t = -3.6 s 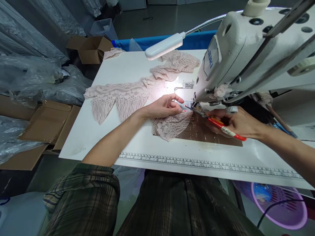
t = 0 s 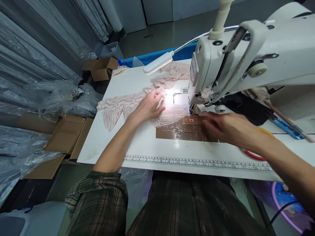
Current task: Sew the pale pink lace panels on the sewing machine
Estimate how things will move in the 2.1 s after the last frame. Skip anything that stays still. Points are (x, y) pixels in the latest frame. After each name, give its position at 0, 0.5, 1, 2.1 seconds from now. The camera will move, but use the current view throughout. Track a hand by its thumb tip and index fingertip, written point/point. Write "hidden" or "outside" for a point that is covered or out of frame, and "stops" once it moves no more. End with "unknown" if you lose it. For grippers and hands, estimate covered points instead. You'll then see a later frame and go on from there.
red and yellow handled scissors: (256, 144) (243, 134) (241, 131) (202, 123)
pale pink lace panel: (170, 116) (168, 117) (168, 119) (170, 124)
left hand: (165, 108)/(165, 103) (173, 109)/(169, 108) (173, 114)/(176, 101) (182, 115)/(183, 101)
right hand: (205, 122)/(201, 117) (254, 151)/(248, 129) (249, 149)/(253, 123) (194, 128)/(202, 121)

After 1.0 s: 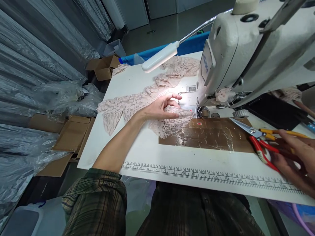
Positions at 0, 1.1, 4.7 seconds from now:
red and yellow handled scissors: (266, 142) (215, 131) hidden
pale pink lace panel: (172, 123) (174, 129) (175, 100)
left hand: (178, 118)/(182, 102) (189, 119)/(190, 102) (114, 100)/(116, 104)
right hand: (274, 162)/(281, 129) (203, 134)/(212, 124) (146, 131)/(142, 120)

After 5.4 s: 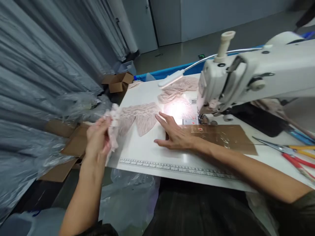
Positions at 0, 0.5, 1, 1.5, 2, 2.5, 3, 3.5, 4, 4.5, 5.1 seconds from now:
pale pink lace panel: (112, 128) (192, 161) (202, 141) (204, 138) (192, 144) (185, 139) (186, 139) stops
left hand: (113, 116)/(108, 118) (184, 143)/(179, 144) (176, 133)/(180, 125) (188, 133)/(192, 131) (191, 126)/(190, 126) (183, 133)/(184, 123) (187, 128)/(186, 124) (186, 131)/(183, 121) (185, 131)/(183, 122) (183, 130)/(182, 122) (187, 127)/(188, 124)
right hand: (156, 143)/(155, 116) (212, 188)/(223, 192) (212, 131)/(214, 133) (215, 131)/(216, 130) (192, 132)/(192, 130) (204, 150)/(199, 139) (197, 151)/(197, 150) (205, 133)/(196, 128) (207, 134)/(198, 132) (208, 141)/(197, 139) (208, 141)/(197, 139)

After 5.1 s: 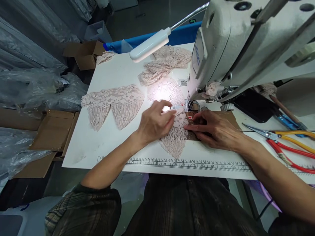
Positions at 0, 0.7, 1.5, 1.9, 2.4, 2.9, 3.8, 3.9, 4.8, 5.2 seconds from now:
pale pink lace panel: (175, 132) (176, 138) (179, 134) (180, 133) (181, 133) (181, 133) (183, 131) (183, 130) (185, 121) (180, 116)
left hand: (174, 117)/(175, 113) (184, 128)/(185, 117) (184, 123)/(187, 112) (183, 122)/(189, 113) (185, 122)/(188, 112) (184, 122)/(187, 112) (187, 127)/(187, 116) (187, 126)/(187, 115) (187, 115)/(187, 105) (178, 104)/(179, 97)
right hand: (196, 133)/(185, 130) (196, 133)/(184, 130) (196, 128)/(187, 124) (197, 128)/(187, 125) (196, 128)/(188, 123) (196, 128)/(188, 124) (197, 127)/(188, 120) (196, 126)/(188, 119) (196, 123)/(188, 115) (206, 119)/(196, 113)

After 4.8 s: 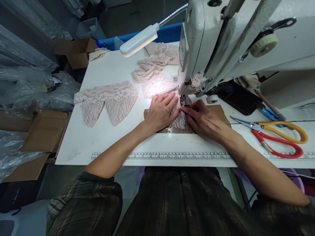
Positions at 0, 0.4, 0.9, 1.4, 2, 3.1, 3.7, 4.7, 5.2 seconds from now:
pale pink lace panel: (177, 115) (173, 111) (174, 106) (175, 107) (174, 107) (172, 103) (171, 100) (173, 96) (172, 97)
left hand: (179, 109)/(179, 100) (170, 99)/(171, 93) (178, 126)/(176, 125) (178, 119)/(176, 122) (179, 125)/(178, 126) (177, 128)/(179, 121) (177, 123)/(180, 115) stops
right hand: (187, 117)/(180, 110) (196, 113)/(188, 108) (195, 115)/(188, 113) (193, 116)/(187, 110) (191, 117)/(183, 110) (189, 116)/(182, 108) (188, 117)/(181, 109) (196, 111)/(190, 106) (188, 120)/(181, 113)

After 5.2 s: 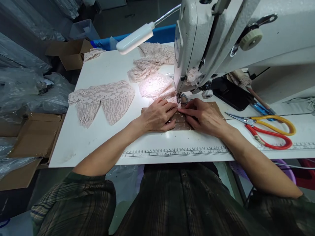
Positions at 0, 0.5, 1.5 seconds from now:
left hand: (174, 120)/(177, 113) (174, 118)/(178, 110) (174, 117)/(178, 104)
right hand: (185, 117)/(178, 111) (184, 115)/(177, 109) (195, 93)/(194, 107)

